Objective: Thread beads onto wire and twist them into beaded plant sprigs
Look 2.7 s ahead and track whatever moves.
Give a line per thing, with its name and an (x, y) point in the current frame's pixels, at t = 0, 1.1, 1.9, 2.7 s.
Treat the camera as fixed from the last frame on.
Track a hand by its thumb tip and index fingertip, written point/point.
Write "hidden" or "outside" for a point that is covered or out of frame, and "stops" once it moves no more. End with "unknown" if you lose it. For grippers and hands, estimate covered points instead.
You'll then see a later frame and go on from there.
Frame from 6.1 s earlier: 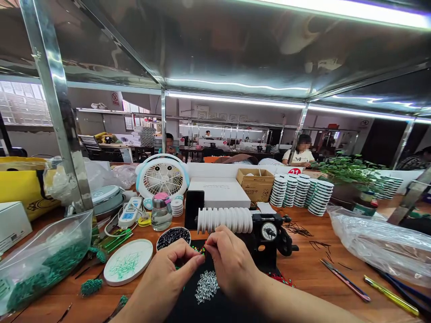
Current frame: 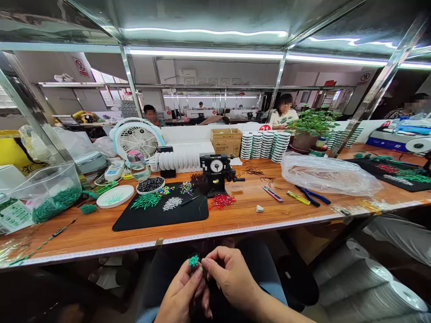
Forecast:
bunch of green beaded wires: (194, 262) (185, 274) (194, 266) (176, 260)
left hand: (206, 266)/(206, 269) (201, 268)/(199, 277) (208, 270)/(207, 278) (189, 261)/(184, 272)
right hand: (203, 259)/(204, 270) (201, 267)/(202, 274) (202, 261)/(201, 269) (208, 285)/(209, 281)

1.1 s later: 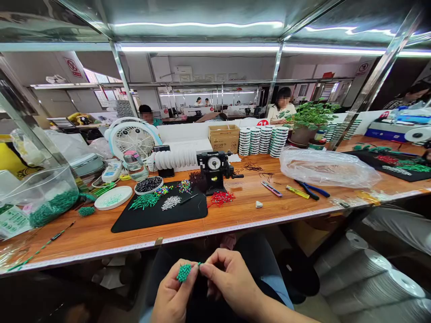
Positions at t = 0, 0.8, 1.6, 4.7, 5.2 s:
bunch of green beaded wires: (184, 273) (193, 265) (175, 259) hidden (123, 214)
left hand: (200, 266)/(198, 275) (207, 268)/(207, 276) (188, 260)/(184, 270) unknown
right hand: (200, 265)/(202, 272) (201, 259)/(201, 267) (207, 283)/(208, 279) (230, 284)/(221, 265) unknown

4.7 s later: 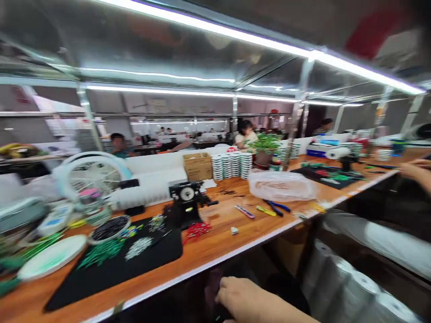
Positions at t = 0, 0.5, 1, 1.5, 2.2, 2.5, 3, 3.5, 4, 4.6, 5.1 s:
bunch of green beaded wires: hidden (71, 280) (83, 288) (96, 297) outside outside outside outside outside outside outside

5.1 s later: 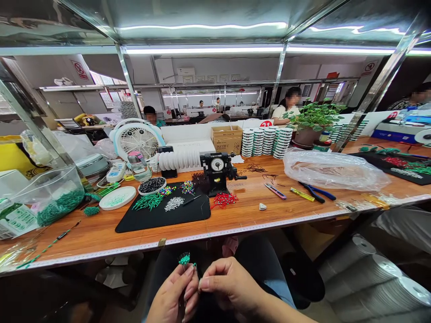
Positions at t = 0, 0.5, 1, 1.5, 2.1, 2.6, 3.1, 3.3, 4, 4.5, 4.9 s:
bunch of green beaded wires: (185, 260) (185, 261) (192, 268) (196, 268) (183, 261) (181, 264) (182, 266) (187, 270) (197, 268) (192, 268) (178, 261)
left hand: (195, 266)/(192, 289) (196, 265)/(194, 280) (195, 267)/(191, 278) (209, 275)/(210, 280) (195, 266)/(194, 280) (194, 269)/(192, 286) (194, 269)/(193, 283) (201, 271)/(197, 279) (201, 266)/(200, 280) (200, 269)/(201, 280) (188, 264)/(188, 278)
right hand: (201, 284)/(208, 287) (202, 272)/(205, 278) (202, 295)/(199, 300) (200, 267)/(202, 277) (208, 272)/(205, 284) (210, 283)/(202, 297) (208, 268)/(208, 282) (202, 277)/(198, 274) (205, 272)/(205, 279) (206, 267)/(207, 276) (210, 271)/(206, 275)

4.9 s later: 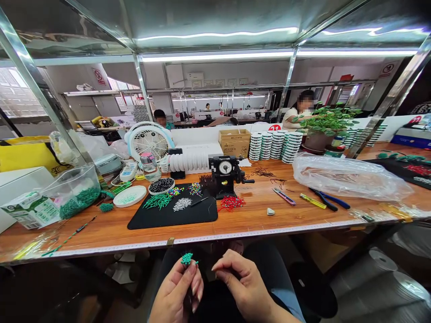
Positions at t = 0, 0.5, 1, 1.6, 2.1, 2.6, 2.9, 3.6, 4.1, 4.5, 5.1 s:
bunch of green beaded wires: (187, 259) (182, 264) (189, 277) (193, 270) (201, 270) (189, 260) (192, 263) (189, 261) (185, 261) (184, 259) (186, 268)
small green beaded wire sprig: (197, 263) (193, 262) (195, 265) hidden hidden hidden hidden (201, 264) (199, 264) (197, 264) (212, 269)
left hand: (197, 263)/(196, 276) (190, 263)/(192, 279) (195, 276)/(194, 277) (201, 268)/(199, 277) (211, 271)/(212, 279) (200, 263)/(200, 276) (202, 266)/(201, 279) (200, 264)/(197, 280) (197, 266)/(192, 281) (196, 266)/(190, 281) (203, 265)/(201, 275)
right hand: (217, 272)/(213, 275) (213, 277)/(210, 282) (212, 274)/(211, 281) (204, 287)/(202, 290) (209, 269)/(207, 276) (216, 277)/(222, 286) (217, 267)/(219, 276) (220, 281)/(224, 283) (228, 282)/(232, 282) (226, 284)/(231, 283) (205, 285)/(205, 270)

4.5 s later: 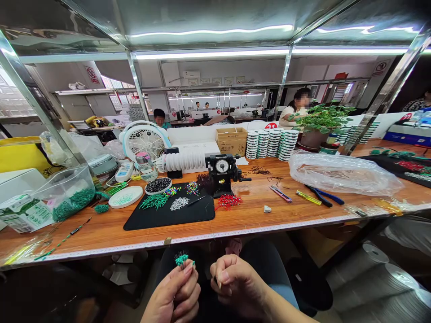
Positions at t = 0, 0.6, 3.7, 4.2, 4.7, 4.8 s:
bunch of green beaded wires: (181, 259) (183, 268) hidden hidden (165, 245) (120, 207)
small green beaded wire sprig: (194, 264) (209, 268) hidden (245, 217) stops
left hand: (193, 265)/(187, 280) (200, 265)/(198, 274) unknown
right hand: (223, 282)/(228, 282) (203, 284)/(202, 269) (240, 279)/(241, 284) (223, 246)/(221, 233) (208, 260)/(212, 268) (212, 254)/(216, 263)

